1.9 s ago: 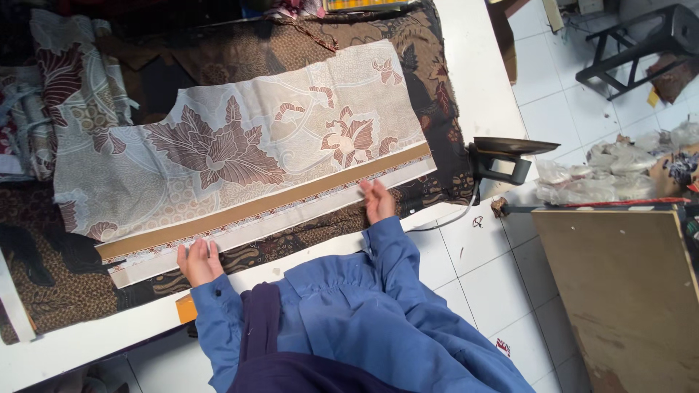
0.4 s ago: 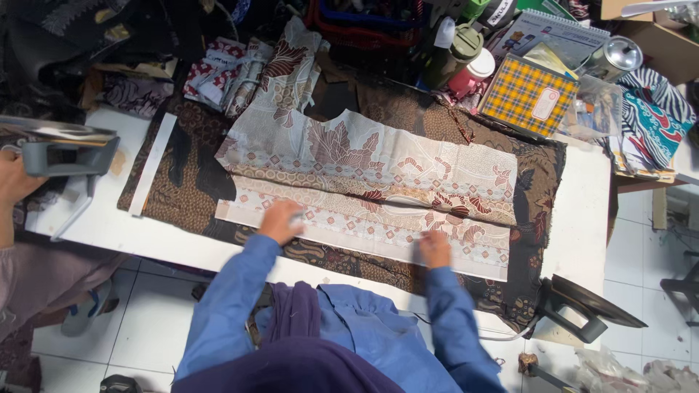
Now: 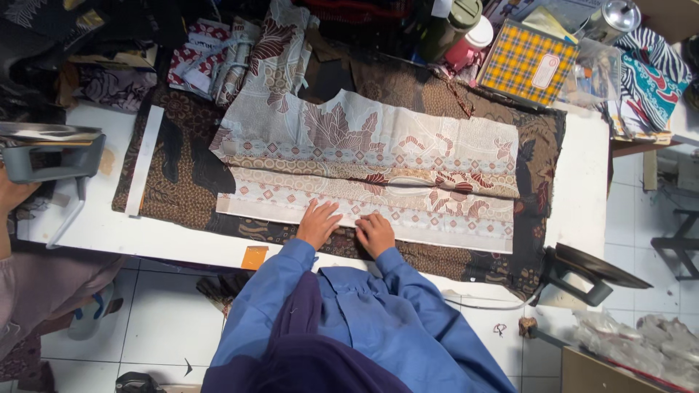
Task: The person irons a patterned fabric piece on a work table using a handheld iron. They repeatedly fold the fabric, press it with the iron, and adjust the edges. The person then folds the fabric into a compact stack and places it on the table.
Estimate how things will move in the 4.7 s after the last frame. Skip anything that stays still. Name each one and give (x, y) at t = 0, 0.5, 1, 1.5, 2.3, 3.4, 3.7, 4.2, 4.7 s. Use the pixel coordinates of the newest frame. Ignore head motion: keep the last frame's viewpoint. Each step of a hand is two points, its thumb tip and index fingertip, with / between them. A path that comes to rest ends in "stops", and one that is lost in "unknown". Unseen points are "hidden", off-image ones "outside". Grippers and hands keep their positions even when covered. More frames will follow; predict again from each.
cream and maroon batik fabric piece: (366, 171) (364, 176) (368, 178) (384, 174) (387, 169) (391, 176) (386, 176) (383, 176) (388, 182)
left hand: (338, 230)/(341, 217) (335, 223)/(333, 221) (335, 225)/(333, 223) (319, 224)/(330, 209) (257, 194)/(261, 183) (408, 235)/(400, 209) (405, 243)/(395, 218) (465, 253)/(471, 225) (494, 259)/(502, 233)
right hand: (358, 231)/(358, 224) (349, 227)/(357, 228) (351, 227)/(357, 226) (479, 247)/(475, 237) (516, 228)/(519, 229) (459, 244)/(473, 228) (459, 248)/(472, 233) (490, 248)/(503, 235) (507, 255)/(520, 244)

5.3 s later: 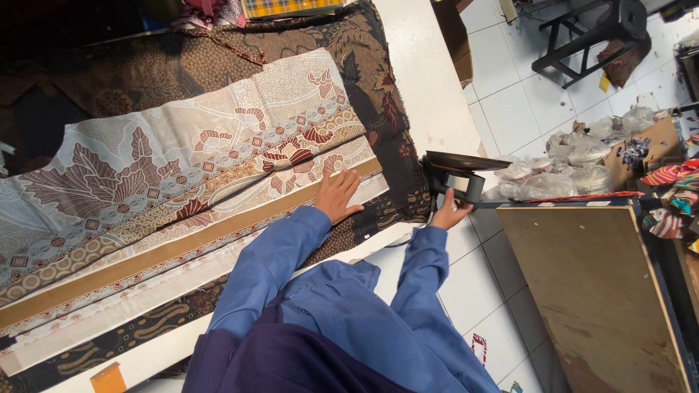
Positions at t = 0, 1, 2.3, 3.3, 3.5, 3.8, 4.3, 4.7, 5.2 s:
cream and maroon batik fabric piece: (191, 194) (194, 200) (185, 198) (176, 201) (171, 199) (174, 200) (173, 199) (168, 202) (168, 204)
grey handheld iron: (459, 175) (402, 161) (380, 170) (354, 187) (347, 190) (340, 193) (315, 200) (309, 204) (282, 219)
left hand: (363, 207)/(359, 176) (331, 196)/(324, 174) (325, 205)/(317, 194) (289, 219)/(278, 205) (287, 222)/(278, 207) (267, 226)/(255, 214) (262, 232)/(250, 217) (230, 242)/(215, 231) (228, 247)/(217, 236)
right hand: (453, 185)/(470, 189) (389, 172)/(396, 154) (368, 185)/(375, 167) (340, 200)/(349, 182) (330, 202)/(340, 183) (323, 205)/(336, 187) (299, 213)/(315, 194) (293, 219)/(308, 200) (265, 231)/(282, 211)

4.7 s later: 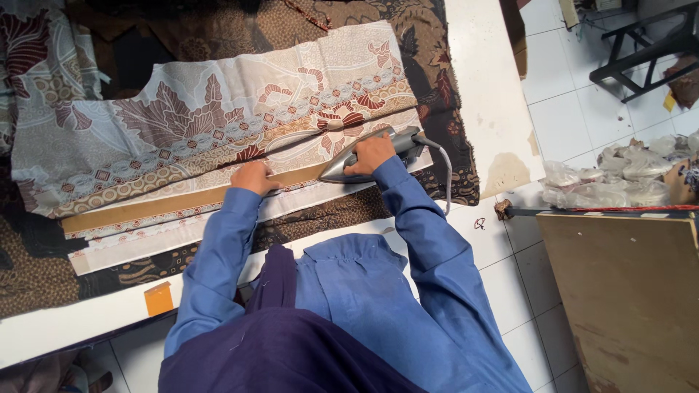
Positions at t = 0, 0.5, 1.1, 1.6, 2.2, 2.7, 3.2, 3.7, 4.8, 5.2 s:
cream and maroon batik fabric piece: (235, 142) (235, 143) (233, 147) (237, 143) (245, 140) (237, 142) (232, 141) (226, 143) (214, 147) (201, 150)
grey handheld iron: (366, 157) (339, 167) (313, 177) (279, 191) (261, 191) (245, 194) (251, 194) (213, 201) (130, 226) (102, 233)
left hand: (284, 188)/(270, 177) (281, 193)/(272, 182) (237, 205)/(222, 197) (235, 198)/(222, 194) (214, 206)/(203, 199) (210, 208)/(199, 201) (206, 205)/(194, 194) (175, 215)/(163, 199) (131, 223)/(119, 209) (84, 229)/(70, 214)
right hand: (346, 173)/(362, 158) (321, 178)/(337, 164) (298, 185)/(316, 170) (274, 197)/(294, 184) (262, 191)/(284, 178) (251, 193)/(272, 178) (260, 192)/(279, 179) (225, 200)/(249, 187) (164, 216)/(193, 199) (142, 222)/(171, 203)

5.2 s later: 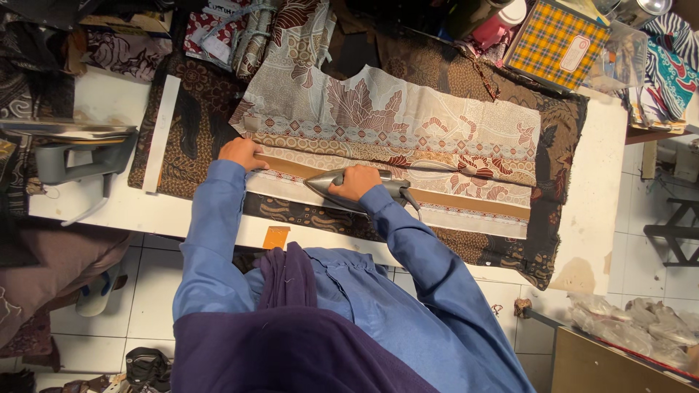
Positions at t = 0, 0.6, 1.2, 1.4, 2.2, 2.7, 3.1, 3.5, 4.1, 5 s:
cream and maroon batik fabric piece: (388, 153) (386, 156) (397, 156) (397, 156) (385, 157) (413, 155) (404, 162) (412, 159) stops
grey handheld iron: (354, 187) (321, 179) (303, 174) (301, 170) (569, 230) (598, 260) (606, 262) stops
left hand: (266, 168)/(259, 151) (260, 165)/(257, 152) (249, 145)/(250, 141) (246, 162)/(251, 157) (358, 199)/(358, 191) (419, 212)/(418, 208) (414, 202)/(411, 201) (385, 203)/(392, 180) (379, 144)/(383, 128) (433, 227)/(437, 220)
right hand: (330, 187)/(352, 183) (295, 177)/(318, 173) (276, 175)/(298, 169) (272, 172)/(291, 168) (582, 239)/(573, 239) (612, 280)/(607, 275) (480, 234)/(494, 224) (522, 224)/(522, 217) (526, 181)/(528, 177) (479, 226)/(483, 222)

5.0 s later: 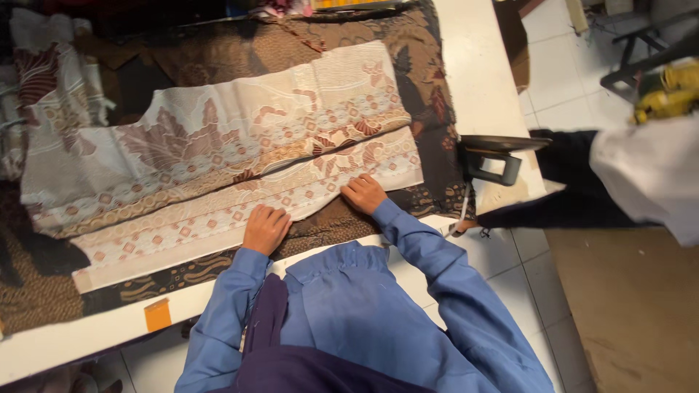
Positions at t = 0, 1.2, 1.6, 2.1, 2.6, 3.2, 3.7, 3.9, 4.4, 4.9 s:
grey handheld iron: (496, 156) (496, 156) (496, 156) (496, 156) (496, 156) (496, 156) (496, 156) (496, 156) (507, 171) (511, 169)
left hand: (289, 223)/(288, 216) (279, 225)/(271, 224) (251, 240)/(257, 217) (129, 269)/(128, 247) (181, 203)/(183, 191) (354, 193)/(351, 185) (355, 188)/(350, 183) (358, 189)/(353, 185) (379, 208)/(387, 184) (404, 209)/(409, 180)
right hand: (345, 194)/(345, 189) (303, 229)/(312, 210) (362, 200)/(355, 191) (421, 184)/(415, 176) (422, 176)/(421, 171) (417, 176)/(418, 171) (431, 188)/(438, 178) (474, 199)/(486, 199) (497, 186)/(507, 184) (503, 181)/(507, 180)

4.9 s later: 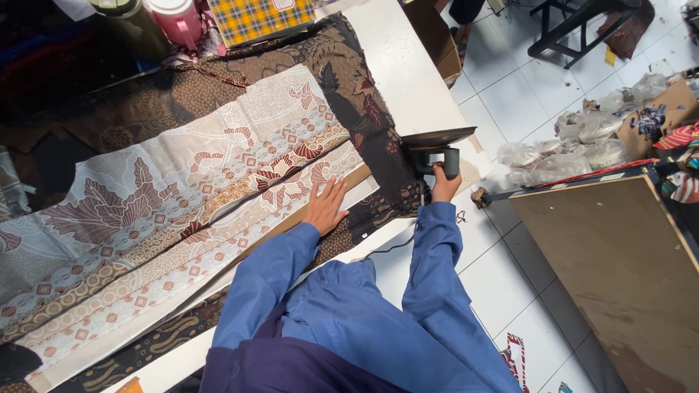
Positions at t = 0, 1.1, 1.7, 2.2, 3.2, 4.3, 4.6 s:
cream and maroon batik fabric piece: (180, 218) (194, 208) (191, 210) (193, 209) (202, 212) (214, 201) (210, 206)
grey handheld iron: (437, 150) (437, 144) (412, 137) (410, 155) (398, 148) (369, 140) (361, 141)
left hand: (349, 212)/(345, 183) (338, 177)/(334, 175) (346, 186)/(344, 180) (349, 185)/(347, 181) (354, 187)/(348, 181) (328, 198)/(319, 183) (328, 200)/(321, 191)
right hand: (436, 162)/(439, 160) (435, 168)/(437, 166) (422, 153)/(435, 162) (393, 175)/(403, 165) (392, 173)/(405, 162) (376, 178)/(385, 164) (369, 175)/(377, 162)

